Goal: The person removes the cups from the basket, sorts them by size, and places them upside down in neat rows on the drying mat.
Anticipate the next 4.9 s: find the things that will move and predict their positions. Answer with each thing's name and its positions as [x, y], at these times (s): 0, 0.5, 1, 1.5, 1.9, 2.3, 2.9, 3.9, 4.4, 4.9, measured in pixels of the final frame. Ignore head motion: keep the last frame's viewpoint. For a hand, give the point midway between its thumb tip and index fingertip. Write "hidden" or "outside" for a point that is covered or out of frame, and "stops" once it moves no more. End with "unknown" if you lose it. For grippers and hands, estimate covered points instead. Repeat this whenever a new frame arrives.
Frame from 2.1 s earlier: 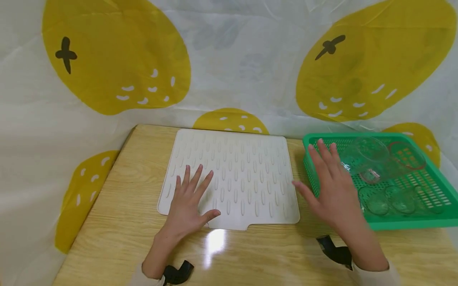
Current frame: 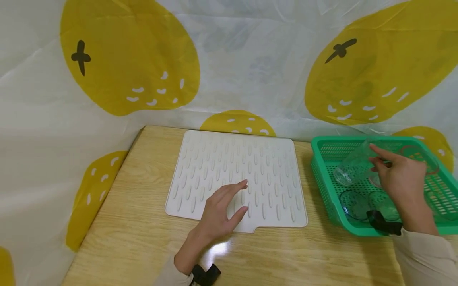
tall clear glass: [359, 164] [367, 159] [366, 148] [351, 154] [338, 157] [318, 165] [300, 175] [290, 178] [282, 181] [277, 183]
left hand: [251, 195] [256, 193] [266, 189] [276, 185] [284, 183] [292, 182] [291, 185] [276, 187] [271, 186] [269, 187]
right hand: [381, 152] [393, 148] [400, 143] [387, 148] [371, 153] [352, 162] [333, 173] [314, 179] [291, 190] [285, 197]

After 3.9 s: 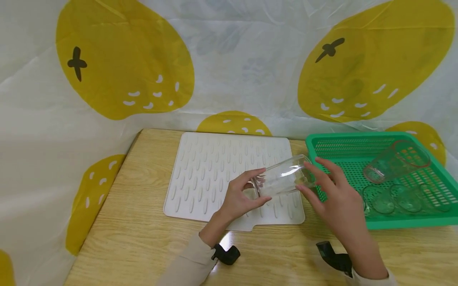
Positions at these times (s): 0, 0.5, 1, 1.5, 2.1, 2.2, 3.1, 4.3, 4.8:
tall clear glass: [284, 176] [277, 179] [273, 181] [270, 184] [267, 186] [267, 186] [262, 174] [253, 161] [246, 149]
left hand: [272, 185] [267, 184] [265, 185] [264, 188] [261, 186] [259, 186] [196, 198] [183, 204] [184, 204]
right hand: [308, 177] [286, 188] [280, 194] [279, 202] [276, 200] [275, 198] [271, 185] [261, 168] [253, 156]

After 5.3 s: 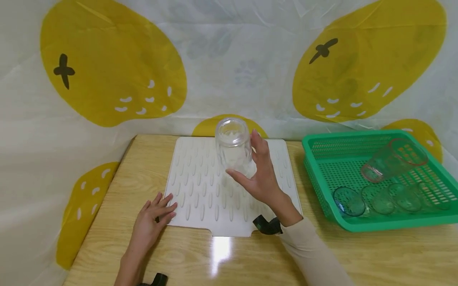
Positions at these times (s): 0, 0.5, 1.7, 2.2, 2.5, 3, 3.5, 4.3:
tall clear glass: [234, 145] [223, 136] [200, 129] [203, 133] stops
right hand: [243, 153] [233, 143] [208, 129] [211, 132] [212, 134] [210, 135] stops

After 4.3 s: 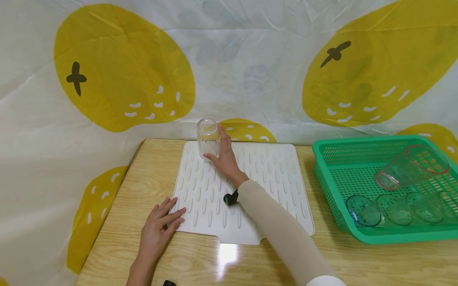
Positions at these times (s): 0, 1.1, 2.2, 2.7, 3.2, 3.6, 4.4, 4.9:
right hand: [216, 140] [218, 134] [248, 137] [280, 142] [326, 145] [367, 144] [414, 144] [417, 150]

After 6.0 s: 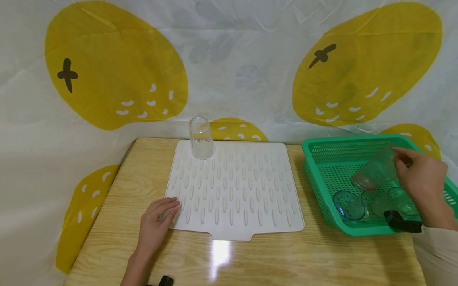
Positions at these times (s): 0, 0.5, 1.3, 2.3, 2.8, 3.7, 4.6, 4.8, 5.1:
tall pink glass: [381, 168] [381, 156] [375, 143] [328, 152] [297, 167] [254, 177] stops
left hand: [182, 207] [184, 206] [195, 203] [229, 197] [243, 199] [240, 193] [238, 194] [237, 193] [233, 192]
right hand: [406, 153] [413, 143] [414, 133] [364, 150] [332, 164] [286, 177] [294, 175] [292, 176] [288, 178]

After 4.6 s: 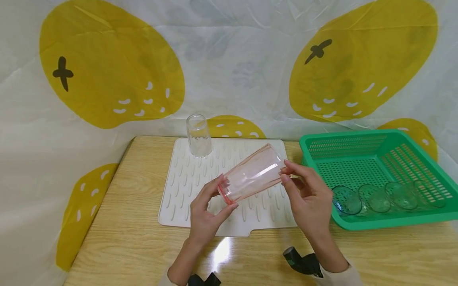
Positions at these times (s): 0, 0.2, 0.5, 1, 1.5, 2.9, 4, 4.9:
tall pink glass: [253, 174] [252, 175] [250, 176] [248, 180] [245, 185] [241, 192] [254, 154] [257, 137]
left hand: [235, 191] [234, 189] [230, 189] [228, 190] [229, 193] [230, 196] [196, 203] [179, 207]
right hand: [290, 172] [288, 172] [285, 174] [279, 176] [251, 191] [245, 205] [260, 161] [266, 138]

